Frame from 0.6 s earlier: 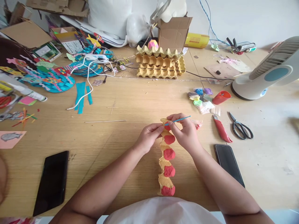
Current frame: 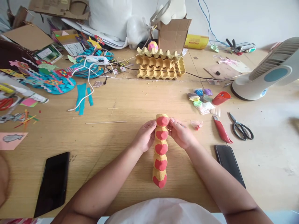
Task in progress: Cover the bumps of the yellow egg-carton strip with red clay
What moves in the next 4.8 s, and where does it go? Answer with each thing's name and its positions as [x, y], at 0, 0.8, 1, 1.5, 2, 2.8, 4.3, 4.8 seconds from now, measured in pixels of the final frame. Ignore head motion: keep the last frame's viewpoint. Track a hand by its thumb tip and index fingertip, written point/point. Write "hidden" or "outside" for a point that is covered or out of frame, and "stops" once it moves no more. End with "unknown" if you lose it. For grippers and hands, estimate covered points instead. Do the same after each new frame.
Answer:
blue sculpting tool: [181, 125] [179, 127] [179, 126] [176, 123] [167, 127] hidden [191, 128] hidden
small plastic bag of red clay: [197, 126] [197, 126] [197, 126] [197, 126] [197, 126] [196, 120] [178, 136] [200, 127]
left hand: [157, 121]/[161, 123] [156, 120]/[160, 122] [156, 119]/[161, 120] [157, 123]/[155, 118] [152, 126]/[151, 120] [151, 122]/[150, 119] [167, 131]/[167, 132] [163, 128]/[163, 124]
right hand: [170, 118]/[168, 123] [168, 121]/[166, 126] [168, 120]/[167, 125] [166, 119]/[166, 123] [163, 125]/[160, 124] [198, 125]/[199, 131] [174, 128]/[174, 134] [196, 122]/[194, 125]

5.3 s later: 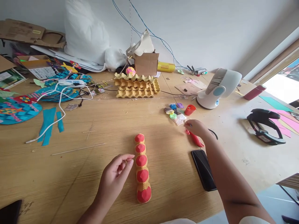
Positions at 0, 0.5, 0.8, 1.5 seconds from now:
small bag of dark gray clay: [167, 110] [167, 110] [171, 107] [178, 110]
right hand: [187, 126]/[185, 128] [174, 113]/[172, 111] [175, 108]/[174, 110] [183, 109]/[182, 110]

